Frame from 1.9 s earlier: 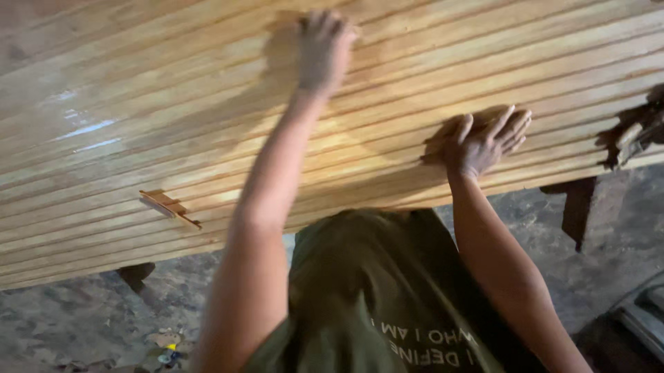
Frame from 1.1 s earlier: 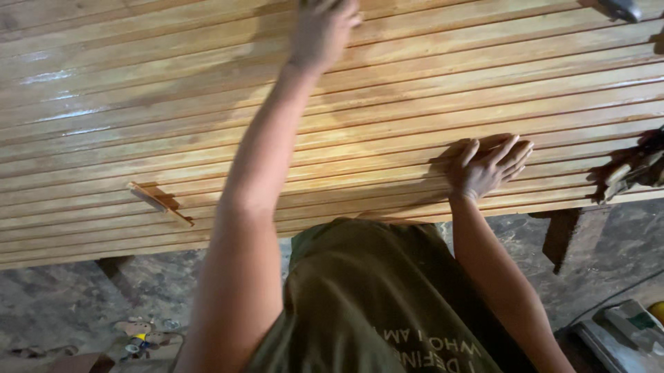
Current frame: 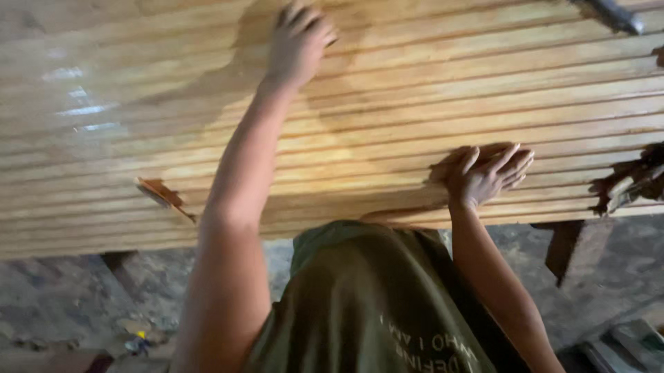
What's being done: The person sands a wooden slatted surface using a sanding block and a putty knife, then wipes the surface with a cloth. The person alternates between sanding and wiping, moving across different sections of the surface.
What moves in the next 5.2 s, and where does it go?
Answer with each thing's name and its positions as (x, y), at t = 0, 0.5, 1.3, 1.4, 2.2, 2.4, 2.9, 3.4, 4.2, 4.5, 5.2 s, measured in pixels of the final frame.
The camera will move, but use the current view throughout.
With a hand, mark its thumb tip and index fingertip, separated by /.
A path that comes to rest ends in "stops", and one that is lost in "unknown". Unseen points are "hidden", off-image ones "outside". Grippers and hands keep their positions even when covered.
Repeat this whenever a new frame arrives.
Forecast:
small sanding block: (317, 31) (285, 32) (290, 29) (293, 30) (376, 17) (383, 20) (379, 29) (374, 32) (330, 116) stops
crumpled gray-brown cloth: (643, 178) (643, 178) (643, 178) (643, 178) (643, 178) (643, 178) (643, 178) (643, 178) outside outside outside
left hand: (324, 41)/(323, 35) (316, 33)/(314, 32) (320, 29)/(323, 24) (321, 32)/(322, 28) (263, 60)/(221, 40) (267, 65)/(225, 45) (266, 67)/(227, 48) (266, 68)/(227, 49) (249, 66)/(211, 48) (249, 63)/(214, 44) (252, 68)/(217, 47)
right hand: (475, 144)/(521, 142) (474, 145)/(520, 143) (476, 143)/(523, 140) (478, 143)/(524, 140) (365, 26)/(371, 19) (377, 32)/(385, 26) (368, 36)/(373, 29) (360, 45)/(362, 35) outside outside (261, 56)/(233, 33)

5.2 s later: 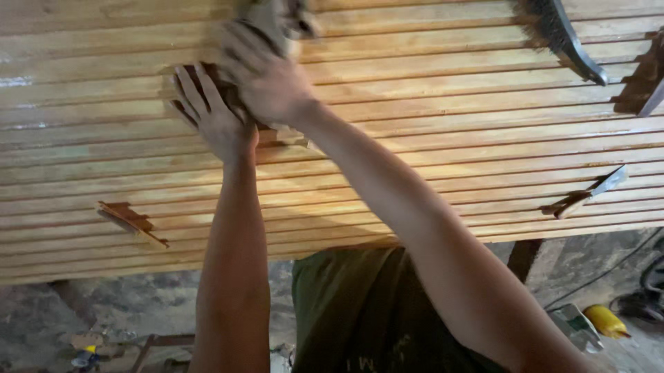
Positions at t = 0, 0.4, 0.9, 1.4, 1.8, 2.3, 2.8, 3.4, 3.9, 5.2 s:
crumpled gray-brown cloth: (275, 25) (526, 48) (514, 95) stops
wooden-handled putty knife: (593, 191) (593, 191) (599, 187) (493, 175) (379, 137) (364, 123) (360, 120) stops
left hand: (234, 84)/(195, 60) (225, 88)/(194, 62) (222, 86)/(188, 59) (236, 83)/(204, 56) (355, 149)/(351, 118) (355, 147)/(358, 113) stops
right hand: (246, 74)/(216, 49) (473, 56)/(477, 31) (567, 190)/(590, 200) (479, 199)/(483, 194) (367, 161)/(384, 140) (356, 157)/(371, 130) (356, 151)/(360, 129) (358, 151)/(361, 129) stops

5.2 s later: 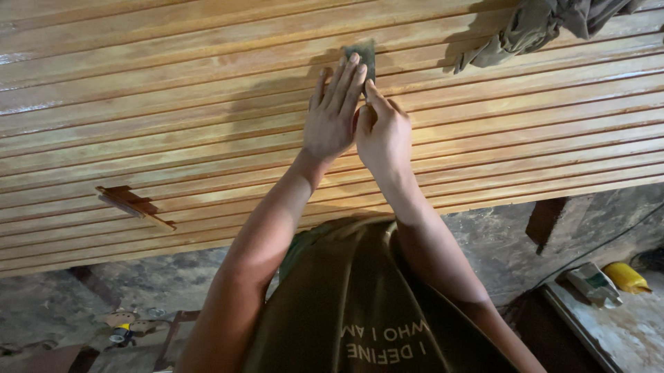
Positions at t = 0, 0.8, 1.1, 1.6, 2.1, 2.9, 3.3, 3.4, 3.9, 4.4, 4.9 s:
wooden-handled putty knife: (365, 68) (372, 69) (375, 67) (378, 68) (382, 67) (385, 65) stops
left hand: (365, 103)/(360, 66) (368, 108)/(365, 67) (369, 110)/(367, 68) (370, 110)/(372, 69) (371, 108)/(375, 70) (374, 105)/(379, 68) stops
right hand: (369, 108)/(369, 82) (375, 108)/(378, 82) (375, 106)/(379, 81) (380, 104)/(382, 79) (383, 103)/(386, 80) (388, 101)/(390, 77) stops

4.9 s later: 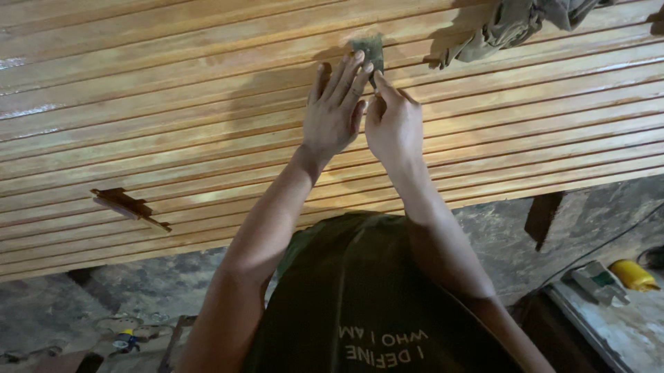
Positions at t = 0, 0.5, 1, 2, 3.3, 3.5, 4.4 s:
wooden-handled putty knife: (372, 60) (365, 61) (362, 61) (352, 64) (353, 62) (354, 59) (366, 61)
left hand: (364, 100)/(367, 63) (359, 100)/(359, 64) (356, 101)/(356, 66) (349, 102)/(347, 69) (351, 96)/(347, 64) (351, 96)/(348, 63) (359, 95)/(361, 61)
right hand: (378, 96)/(378, 73) (370, 97)/(370, 69) (369, 98)/(367, 72) (359, 102)/(356, 74) (360, 97)/(358, 72) (360, 98)/(359, 71) (371, 96)/(371, 72)

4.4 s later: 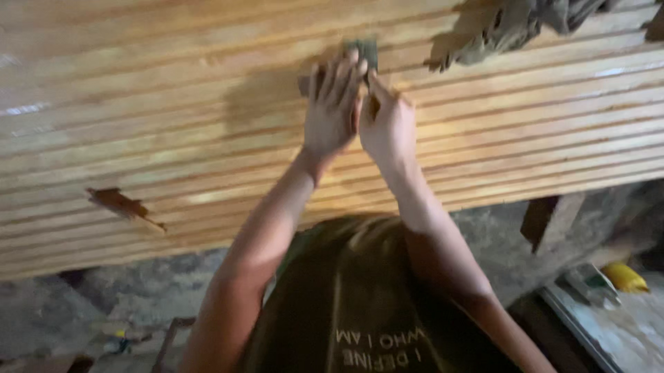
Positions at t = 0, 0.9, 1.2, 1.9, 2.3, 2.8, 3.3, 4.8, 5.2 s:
small sanding block: (307, 85) (307, 85) (307, 85) (307, 85) (366, 75) (192, 78) (174, 85) (194, 91) (214, 109)
crumpled gray-brown cloth: (524, 21) (524, 21) (524, 21) (524, 21) (524, 21) (378, 12) (515, 31) (574, 105) (574, 105)
wooden-handled putty knife: (367, 62) (383, 62) (385, 65) (433, 104) (452, 141) stops
left hand: (360, 96)/(362, 63) (371, 97)/(376, 63) (377, 95)/(380, 62) (342, 86)/(336, 53) (322, 76)/(322, 43) (199, 74)/(161, 60) (188, 80)/(145, 71) (193, 72)/(150, 57) (229, 75)/(220, 69)
right hand: (372, 97)/(372, 74) (387, 98)/(387, 75) (388, 96)/(389, 72) (423, 135)/(440, 110) (497, 75)/(559, 48) (367, 39)/outside (505, 37)/(533, 6) unknown

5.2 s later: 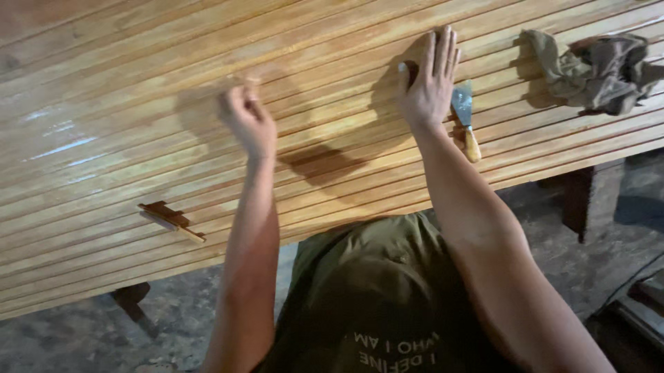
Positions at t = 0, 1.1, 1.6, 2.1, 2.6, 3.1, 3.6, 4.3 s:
small sanding block: (242, 89) (341, 13) (318, 28) (313, 35) (335, 25) (351, 26) (331, 33) (360, 18)
left hand: (254, 91)/(245, 86) (354, 50)/(340, 42) (335, 64)/(323, 57) (338, 57)/(328, 50) (346, 54)/(338, 45) (349, 63)/(341, 52) (354, 61)/(345, 52) (369, 53)/(359, 44)
right hand: (403, 61)/(437, 27) (399, 78)/(431, 44) stops

